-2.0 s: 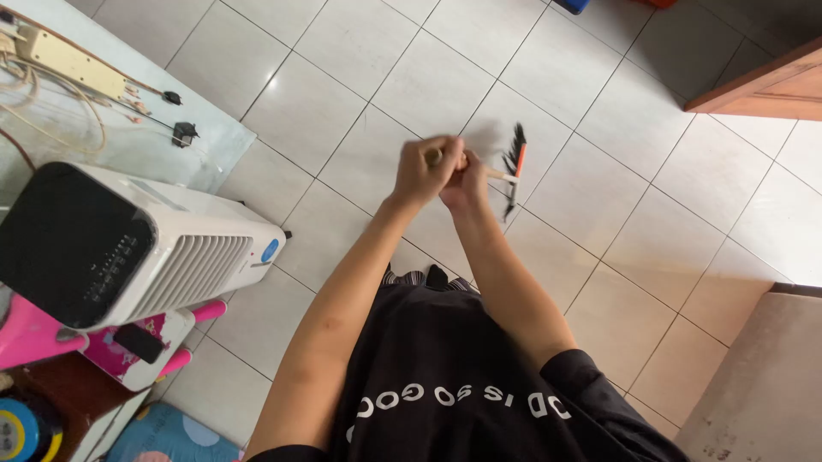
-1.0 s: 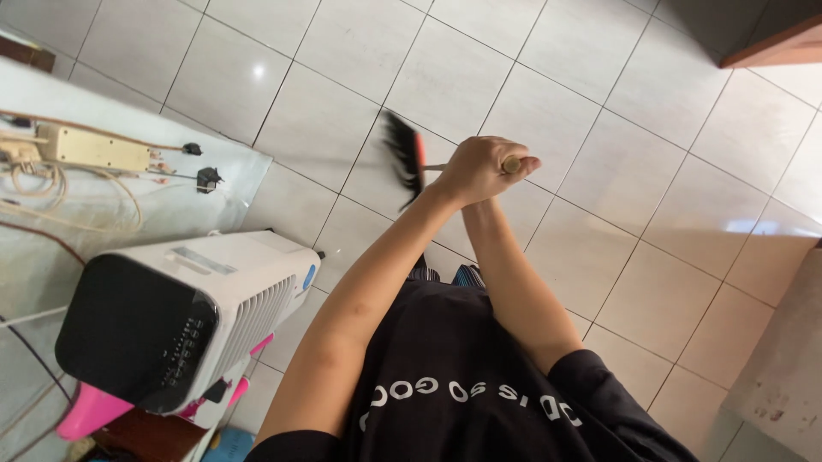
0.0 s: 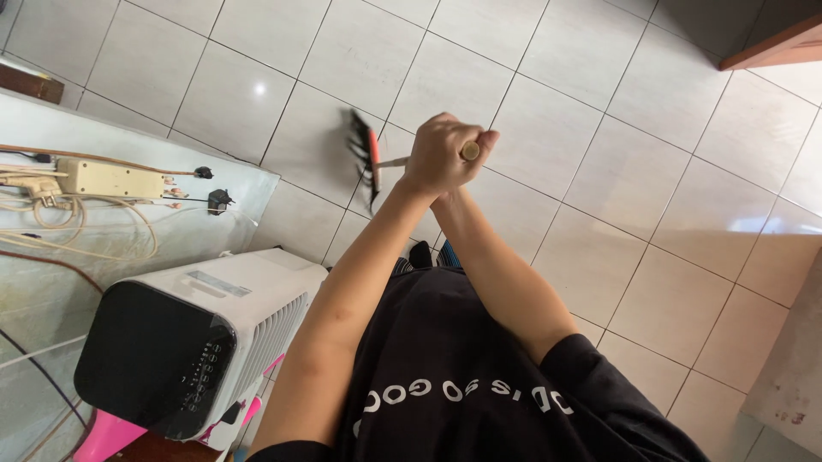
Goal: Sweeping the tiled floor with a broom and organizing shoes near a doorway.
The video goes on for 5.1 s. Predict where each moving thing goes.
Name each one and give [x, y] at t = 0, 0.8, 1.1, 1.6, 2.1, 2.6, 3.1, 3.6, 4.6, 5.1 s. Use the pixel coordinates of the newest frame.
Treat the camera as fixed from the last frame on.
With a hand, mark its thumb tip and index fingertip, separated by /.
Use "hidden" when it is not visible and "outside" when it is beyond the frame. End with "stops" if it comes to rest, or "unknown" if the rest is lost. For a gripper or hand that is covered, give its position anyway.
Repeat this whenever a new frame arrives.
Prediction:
broom with wooden handle and red-black head: [390, 163] [539, 83] [457, 14] [370, 55] outside outside [417, 20] outside outside outside
left hand: [499, 133]/[470, 159] [503, 54]/[502, 74] outside/[473, 12] outside/[454, 5] outside outside outside/[509, 0] outside outside outside
right hand: [475, 142]/[457, 155] [497, 81]/[490, 87] [467, 27]/[445, 35] [469, 45]/[441, 54] outside outside [516, 33]/[493, 38] [499, 4]/[479, 5] outside outside

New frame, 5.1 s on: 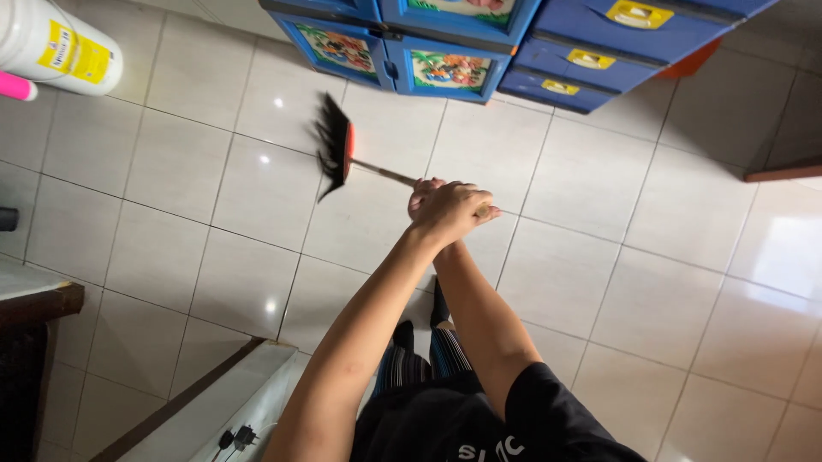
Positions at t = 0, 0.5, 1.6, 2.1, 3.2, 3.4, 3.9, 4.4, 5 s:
broom with wooden handle and red-black head: [381, 172] [539, 210] [454, 320] [635, 325] [671, 175] [689, 168] [680, 176] outside [735, 217]
left hand: [501, 213]/[487, 203] [638, 315]/[619, 298] [578, 429]/[538, 408] [614, 400]/[588, 380] [730, 225]/[694, 215] [757, 188]/[722, 192] [773, 278]/[743, 254] outside outside
right hand: [500, 210]/[472, 204] [571, 226]/[564, 230] [550, 342]/[532, 336] [591, 297]/[585, 308] [635, 210]/[629, 200] [629, 189]/[621, 194] [663, 235]/[657, 229] [765, 211]/[753, 210] [789, 288]/[764, 276]

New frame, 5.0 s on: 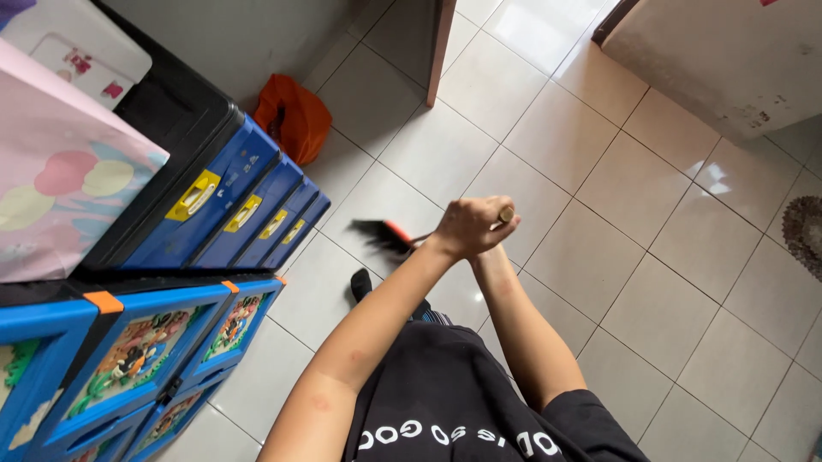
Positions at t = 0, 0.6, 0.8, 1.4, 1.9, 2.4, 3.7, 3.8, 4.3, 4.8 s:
broom with wooden handle and red-black head: [417, 240] [435, 105] [375, 82] [390, 78] [338, 17] outside outside outside outside outside
left hand: [516, 217]/[503, 214] [452, 127]/[436, 139] [425, 91]/[410, 113] [370, 49]/[363, 71] [386, 9]/[367, 31] outside outside outside outside outside
right hand: [492, 199]/[479, 211] [443, 126]/[435, 133] [416, 119]/[403, 130] [390, 107]/[386, 116] [397, 59]/[368, 58] [396, 47]/[387, 52] outside outside outside [402, 25]/[396, 21]

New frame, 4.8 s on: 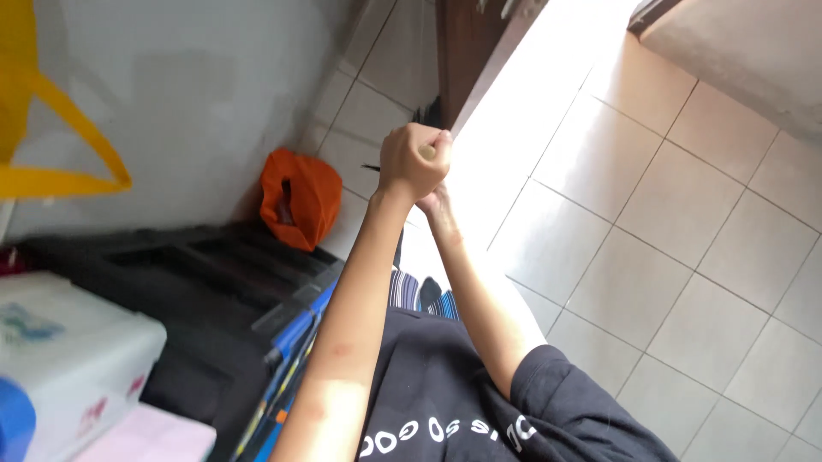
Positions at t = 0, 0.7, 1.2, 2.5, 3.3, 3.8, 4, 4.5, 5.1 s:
broom with wooden handle and red-black head: [426, 151] [497, 210] [547, 190] [591, 231] [567, 266] [639, 144] [588, 210] [619, 84] [670, 206]
left hand: [443, 135]/[432, 160] [547, 204]/[531, 225] [549, 250]/[528, 248] [588, 235]/[573, 250] [600, 185]/[570, 206] [686, 130]/[641, 145] [667, 52]/[621, 92] [660, 127]/[627, 141] [729, 88]/[700, 119]
right hand: [429, 149]/[422, 147] [503, 187]/[489, 199] [506, 197]/[505, 206] [542, 199]/[535, 204] [530, 199]/[525, 196] [595, 131]/[585, 128] [567, 144]/[564, 144] [573, 111]/[570, 114] [621, 163]/[620, 166]

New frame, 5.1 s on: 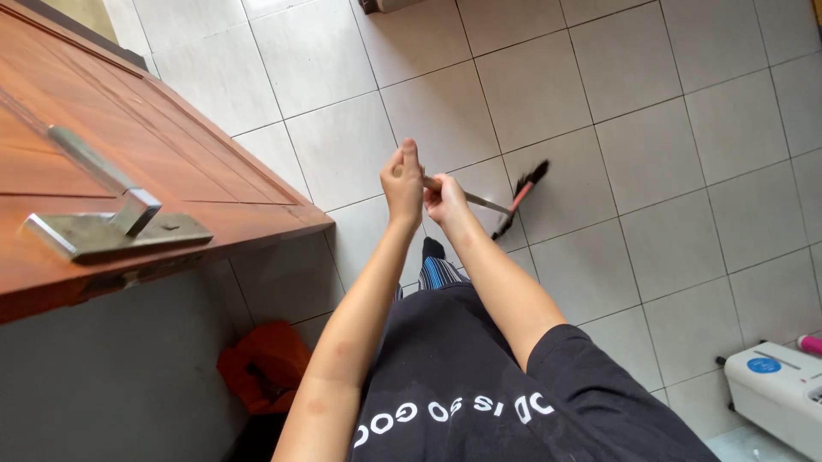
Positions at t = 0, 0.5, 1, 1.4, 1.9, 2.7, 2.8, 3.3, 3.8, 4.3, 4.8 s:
broom with wooden handle and red-black head: [480, 201] [409, 91] [445, 127] [331, 0] [484, 39] outside outside outside outside outside [328, 21]
left hand: [405, 140]/[415, 167] [383, 79]/[396, 109] [370, 55]/[384, 86] outside outside outside outside outside outside outside outside
right hand: [434, 174]/[435, 178] [385, 104]/[374, 114] [396, 113]/[392, 115] [373, 12]/[367, 35] [447, 29]/[447, 33] outside outside outside outside outside outside

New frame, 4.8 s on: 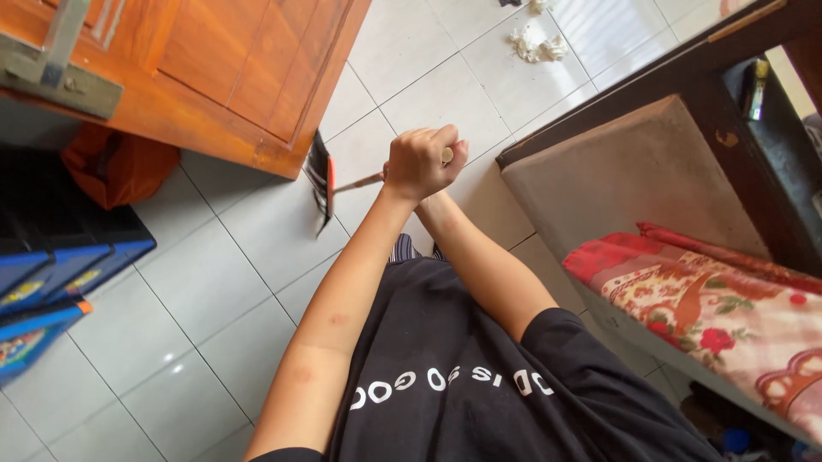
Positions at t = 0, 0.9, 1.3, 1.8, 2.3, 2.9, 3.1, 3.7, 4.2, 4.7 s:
broom with wooden handle and red-black head: [361, 182] [474, 134] [457, 198] [494, 112] [380, 164] [449, 15] outside outside outside outside
left hand: [463, 141]/[445, 152] [548, 154]/[519, 158] [585, 153]/[563, 150] [507, 150]/[493, 150] [486, 129]/[471, 141] [448, 32]/[441, 43] outside/[445, 10] outside outside outside
right hand: [440, 157]/[432, 163] [494, 130]/[484, 147] [522, 139]/[509, 146] [470, 116]/[472, 124] [473, 122]/[449, 134] [438, 48]/[440, 59] [433, 22]/[426, 31] outside outside outside

